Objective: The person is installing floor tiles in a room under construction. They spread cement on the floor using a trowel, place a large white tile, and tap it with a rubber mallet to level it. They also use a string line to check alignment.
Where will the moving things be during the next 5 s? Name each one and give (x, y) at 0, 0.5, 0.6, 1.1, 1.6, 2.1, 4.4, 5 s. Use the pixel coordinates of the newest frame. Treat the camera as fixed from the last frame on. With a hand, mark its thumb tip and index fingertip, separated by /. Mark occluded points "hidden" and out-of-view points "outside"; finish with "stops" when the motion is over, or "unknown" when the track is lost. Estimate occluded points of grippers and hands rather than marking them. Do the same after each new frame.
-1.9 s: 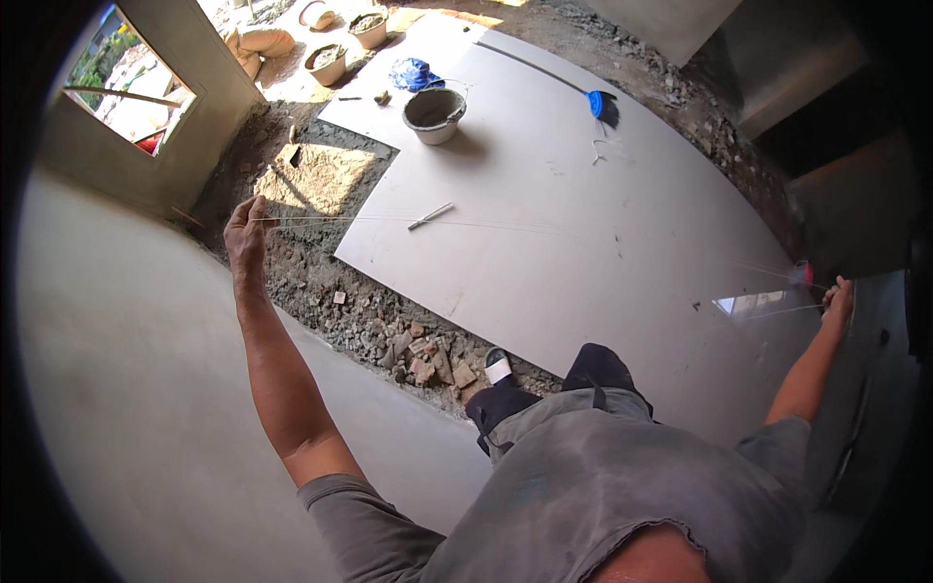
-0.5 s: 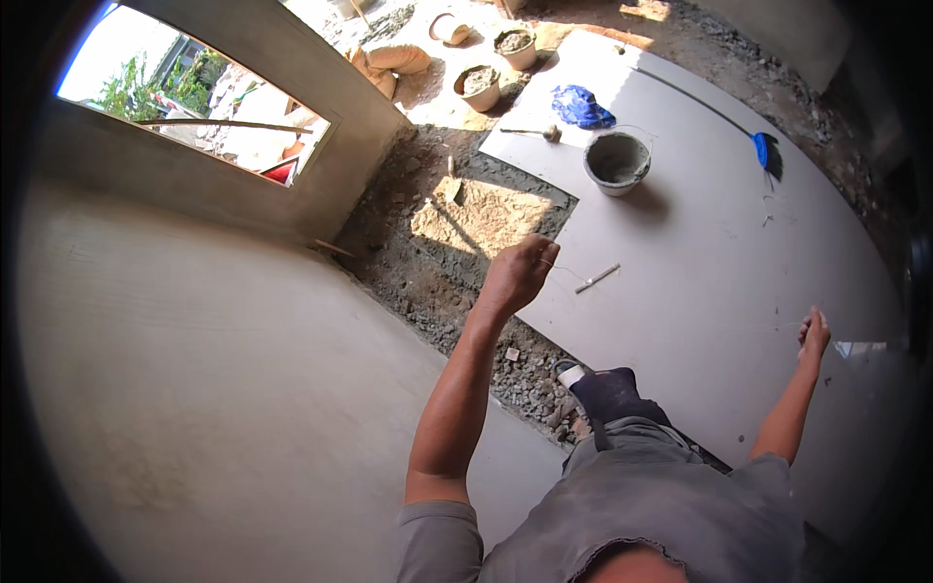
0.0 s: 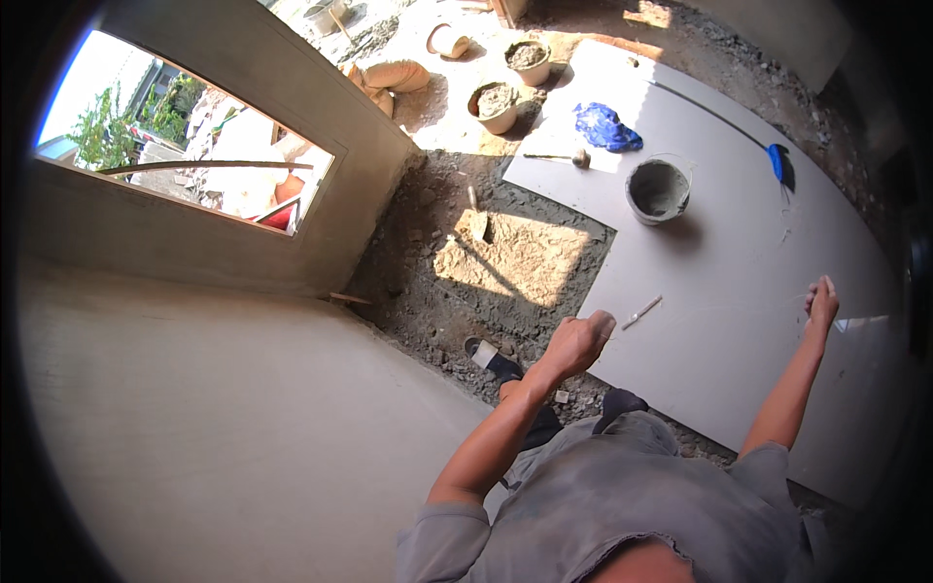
thin white string line: (707, 335) (607, 242) (565, 201) hidden hidden hidden (815, 10) hidden
left hand: (612, 326)/(605, 325) (487, 253)/(488, 253) (454, 204)/(464, 199) (377, 71)/(379, 75) (392, 62)/(391, 67) (418, 6)/(418, 12) unknown
right hand: (823, 280)/(822, 276) (751, 222)/(757, 226) (731, 169)/(741, 176) (728, 47)/(739, 67) unknown

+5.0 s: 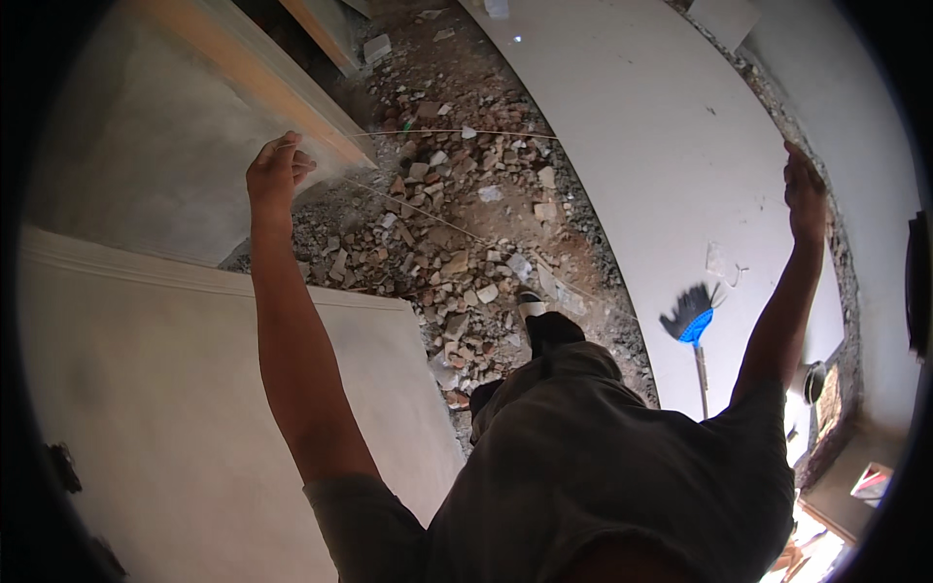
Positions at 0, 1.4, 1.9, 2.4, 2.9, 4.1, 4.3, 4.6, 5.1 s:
thin white string line: (423, 211) (255, 290) hidden hidden hidden hidden hidden hidden hidden
left hand: (293, 135)/(299, 139) (104, 215)/(100, 226) (252, 232)/(249, 244) (347, 203)/(342, 211) (500, 204)/(493, 205) (679, 405)/(673, 391) (705, 429)/(701, 417) (730, 525)/(728, 516) unknown
right hand: (797, 159)/(788, 145) (567, 24)/(567, 23) (435, 92)/(449, 84) (641, 349)/(646, 354) (532, 474)/(523, 474) (612, 582)/(605, 577) outside outside outside

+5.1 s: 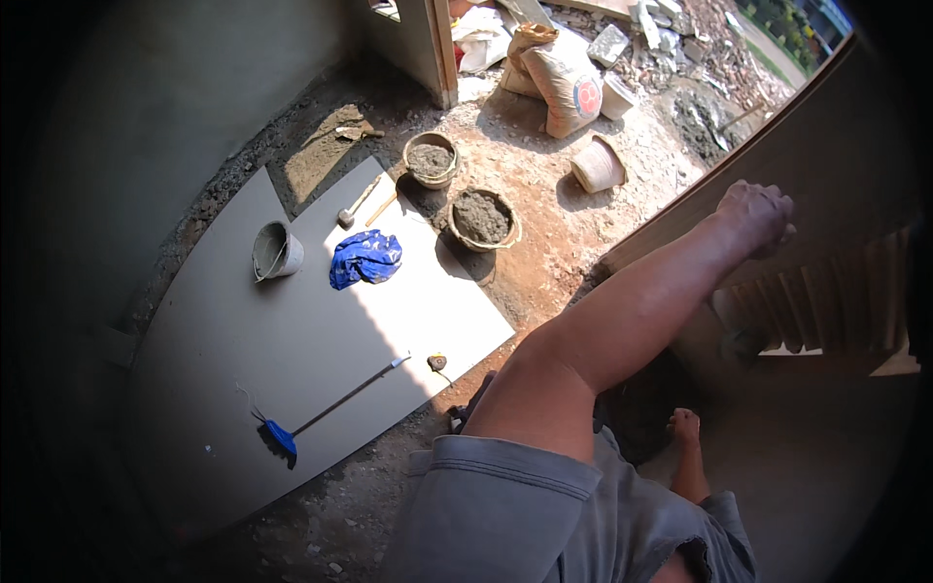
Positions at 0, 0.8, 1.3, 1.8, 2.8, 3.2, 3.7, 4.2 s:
left hand: (777, 240)/(767, 218) (532, 508)/(536, 510) (516, 570)/(523, 568) outside outside outside outside outside
right hand: (676, 411)/(671, 416) (575, 261)/(581, 260) (432, 413)/(435, 409) (306, 493)/(310, 483) (235, 519)/(237, 515) (196, 573)/(197, 571) (200, 545)/(201, 544) (190, 552)/(190, 549)

